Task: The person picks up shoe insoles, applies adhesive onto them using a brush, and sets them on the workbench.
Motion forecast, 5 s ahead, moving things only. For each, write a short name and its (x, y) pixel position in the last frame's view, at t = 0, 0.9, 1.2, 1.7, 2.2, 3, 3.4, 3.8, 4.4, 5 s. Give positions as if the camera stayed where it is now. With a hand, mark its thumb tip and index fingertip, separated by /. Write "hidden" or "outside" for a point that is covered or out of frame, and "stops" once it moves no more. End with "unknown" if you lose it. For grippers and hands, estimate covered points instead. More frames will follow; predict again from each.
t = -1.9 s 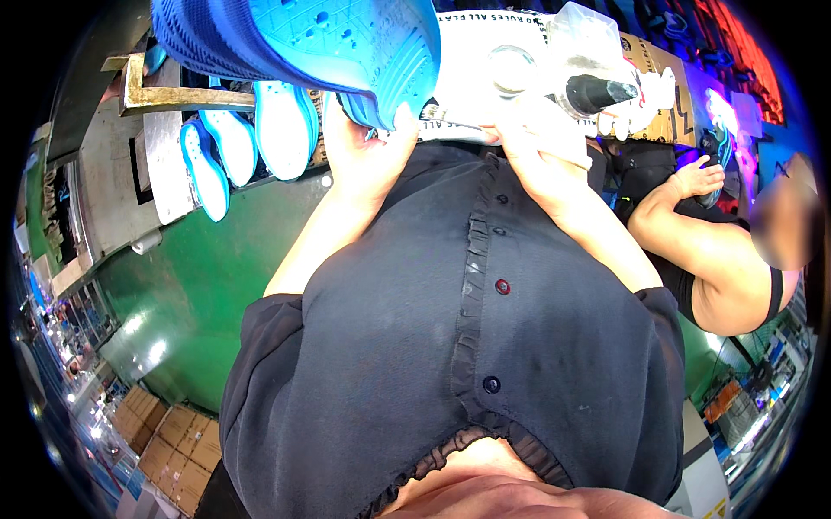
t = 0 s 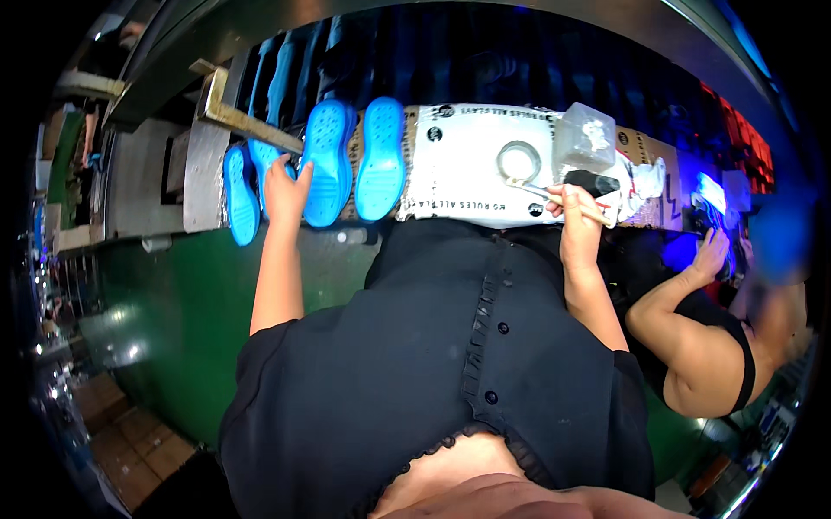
wooden-handled glue brush: (556, 199) (521, 205) (501, 208) (501, 209) (508, 217) (506, 215) (506, 224) (511, 216) (561, 224) (570, 221)
blue shoe insole: (325, 161) (378, 112) (394, 117) (400, 122) (398, 125) (387, 128) (385, 129) (391, 132) (446, 67) hidden
left hand: (318, 157)/(296, 148) (404, 180)/(384, 154) (418, 186)/(393, 154) (418, 191)/(394, 156) (419, 192)/(394, 158) (418, 193)/(391, 159) (419, 192)/(390, 158) (422, 190)/(395, 155) (413, 117)/(406, 74) (432, 70)/(446, 62)
right hand: (566, 187)/(551, 190) (511, 191)/(500, 194) (496, 199)/(487, 202) (499, 200)/(490, 201) (498, 208)/(490, 207) (497, 205)/(492, 205) (497, 213)/(492, 212) (504, 205)/(497, 205) (556, 207)/(547, 211) (560, 207)/(548, 210)

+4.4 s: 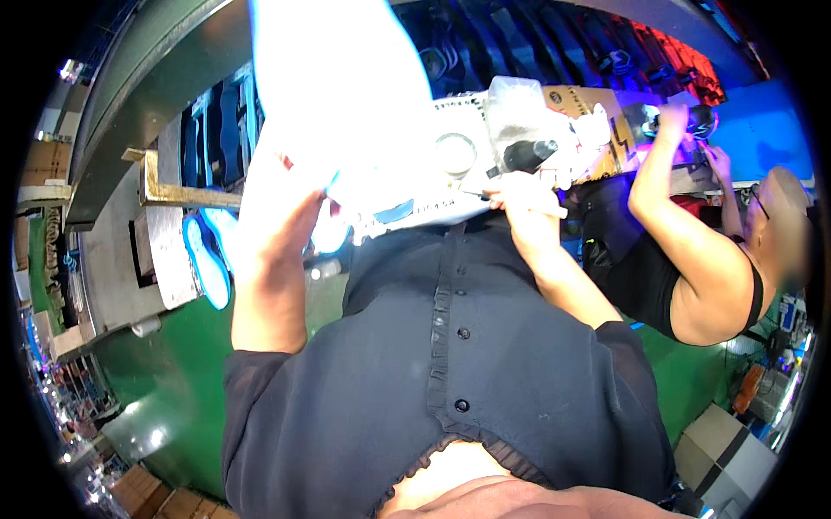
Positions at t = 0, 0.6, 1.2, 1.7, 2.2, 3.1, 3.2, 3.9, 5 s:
wooden-handled glue brush: (512, 201) (520, 196) (519, 190) (519, 184) (565, 122) (519, 137) (519, 138) (507, 128) (500, 127)
blue shoe insole: hidden (329, 214) (326, 184) (317, 131) (299, 143) (336, 186) stops
left hand: (322, 143)/(311, 102) (338, 89)/(353, 77) (314, 220)/(323, 223) (367, 176)/(344, 157) (334, 199)/(318, 175) (347, 222)/(348, 215) stops
right hand: (502, 186)/(494, 193) (506, 184)/(496, 191) (510, 173)/(495, 180) (501, 166)/(485, 170) (565, 98)/(542, 105) (529, 117)/(506, 122) (525, 118)/(502, 123) (506, 110)/(483, 119) (504, 107)/(489, 106)

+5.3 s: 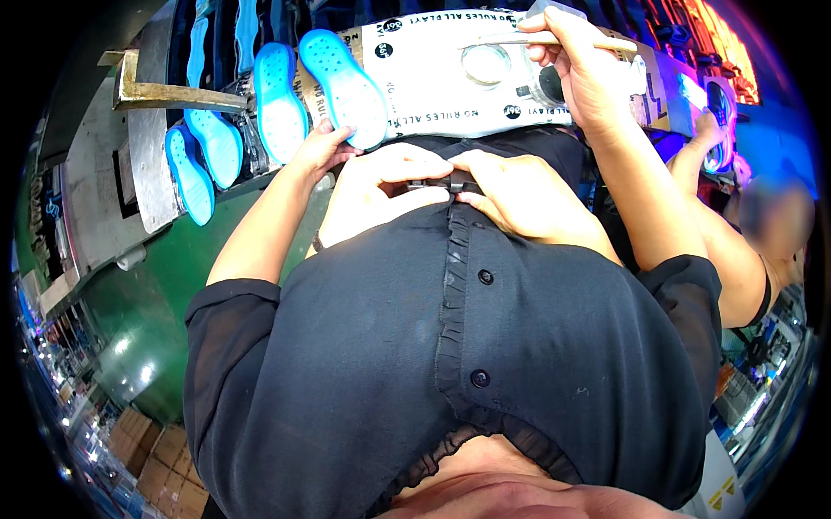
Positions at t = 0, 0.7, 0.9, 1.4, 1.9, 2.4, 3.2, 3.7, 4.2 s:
wooden-handled glue brush: (553, 39) (542, 60) (535, 66) (514, 79) (535, 103) (522, 96) (527, 100) (538, 102) (530, 97)
left hand: (353, 125)/(352, 120) (378, 166)/(390, 174) (383, 168)/(399, 173) (406, 210)/(418, 187) (337, 245)/(342, 269) (333, 301)/(350, 315) (344, 285)/(341, 291) (373, 233)/(357, 241) (346, 321)/(344, 323)
right hand: (557, 19)/(542, 13) (525, 47)/(502, 45) (515, 54)/(487, 63) (502, 86)/(481, 75) (529, 101)/(510, 102) (521, 97)/(502, 98) (529, 104)/(511, 105) (537, 103)/(516, 101) (534, 99)/(514, 100)

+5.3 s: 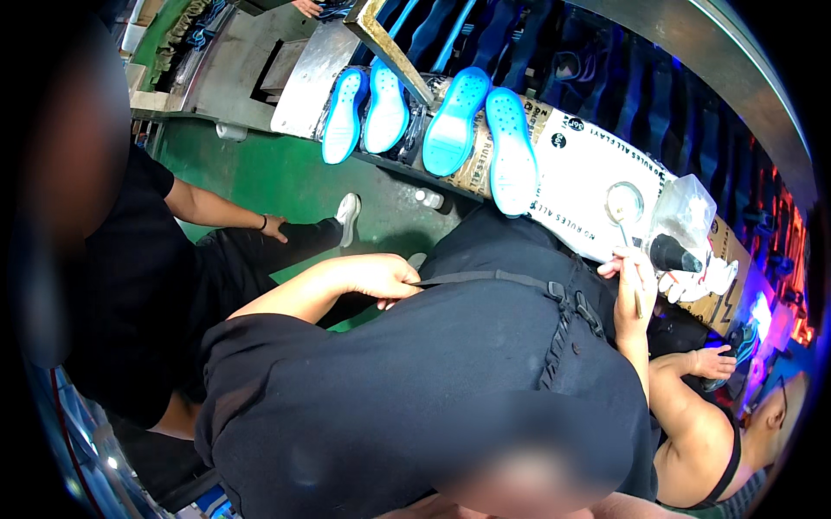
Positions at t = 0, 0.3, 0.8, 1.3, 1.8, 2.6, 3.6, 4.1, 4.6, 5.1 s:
wooden-handled glue brush: (630, 257) (643, 283) (638, 298) (628, 307) (632, 308) (625, 295) (645, 283) (642, 241) (629, 265) (609, 267)
blue shoe insole: (512, 151) (512, 151) (512, 151) (512, 151) (512, 151) (512, 151) (512, 151) (510, 135) (546, 112) (563, 131)
left hand: (421, 292)/(402, 299) (420, 294)/(414, 299) (454, 251)/(437, 263) (522, 250)/(520, 252) (524, 275)/(523, 271) (404, 298)/(404, 321) (484, 175)/(470, 157) (497, 163)/(503, 166) (548, 188)/(543, 153) (559, 202)/(555, 165)
right hand: (628, 260)/(617, 252) (632, 278)/(627, 269) (605, 315)/(623, 295) (585, 350)/(610, 332) (596, 336)/(620, 328) (598, 324)/(617, 313) (617, 291)/(630, 292) (663, 255)/(643, 230) (624, 246)/(609, 238) (605, 250)/(592, 243)

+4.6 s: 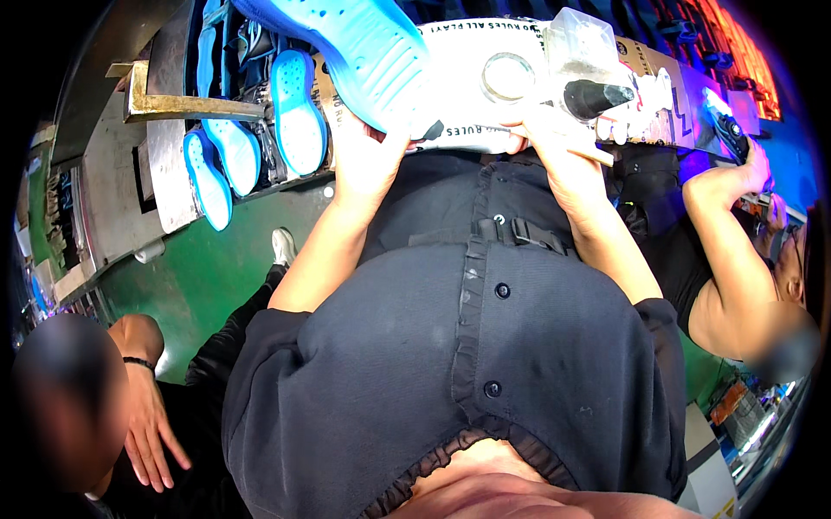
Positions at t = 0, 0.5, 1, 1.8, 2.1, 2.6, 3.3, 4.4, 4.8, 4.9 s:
wooden-handled glue brush: (545, 138) (524, 154) (525, 157) (535, 160) (538, 161) (523, 151) (586, 155) (608, 148) (553, 87) (545, 85)
blue shoe insole: (348, 45) (368, 51) (366, 55) (324, 48) (316, 47) (343, 48) (322, 11) hidden hidden hidden
left hand: (408, 115)/(383, 85) (423, 122)/(395, 88) (416, 124)/(394, 95) (422, 120)/(395, 88) (421, 118)/(391, 85) (425, 115)/(385, 81) (423, 106)/(381, 67) (304, 117)/(278, 107) (300, 150)/(276, 146) (306, 149)/(293, 143)
right hand: (525, 121)/(505, 123) (506, 139)/(489, 140) (513, 142)/(500, 139) (513, 146)/(503, 140) (519, 143)/(504, 143) (514, 139)/(507, 139) (567, 129)/(552, 137) (607, 128)/(584, 127) (540, 82)/(537, 84) (530, 80)/(528, 82)

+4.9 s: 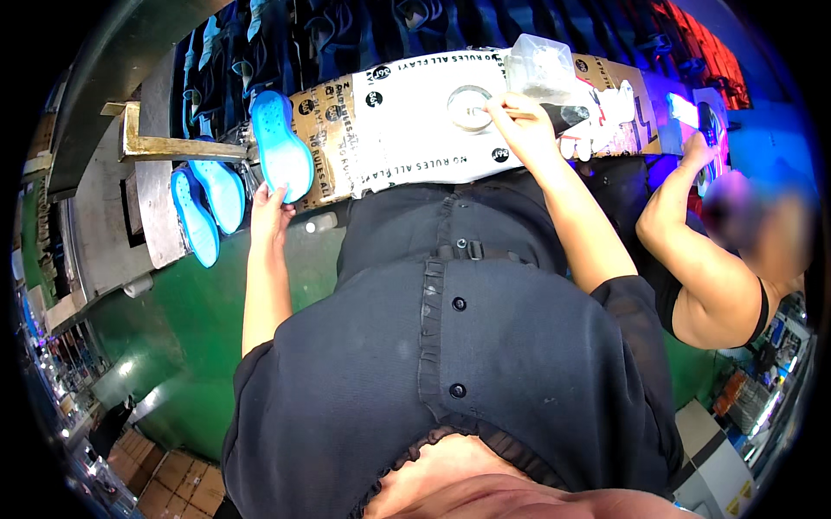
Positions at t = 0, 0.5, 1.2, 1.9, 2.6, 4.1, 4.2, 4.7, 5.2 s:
wooden-handled glue brush: (506, 112) (507, 112) (505, 156) (483, 166) (485, 174) (556, 173) (555, 175) (542, 164) (517, 163)
blue shoe insole: (282, 147) (315, 149) (325, 91) (336, 99) (328, 102) hidden hidden hidden hidden
left hand: (286, 186)/(274, 180) (308, 183)/(321, 180) (370, 149)/(341, 125) (379, 160)/(346, 125) (380, 161)/(350, 134) unknown
right hand: (492, 108)/(491, 109) (488, 109)/(486, 114) (490, 138)/(475, 143) (473, 154)/(463, 155) (474, 161)/(462, 162) (563, 156)/(538, 162) (564, 158)/(539, 163) (552, 148)/(530, 153) (508, 149)/(493, 154)

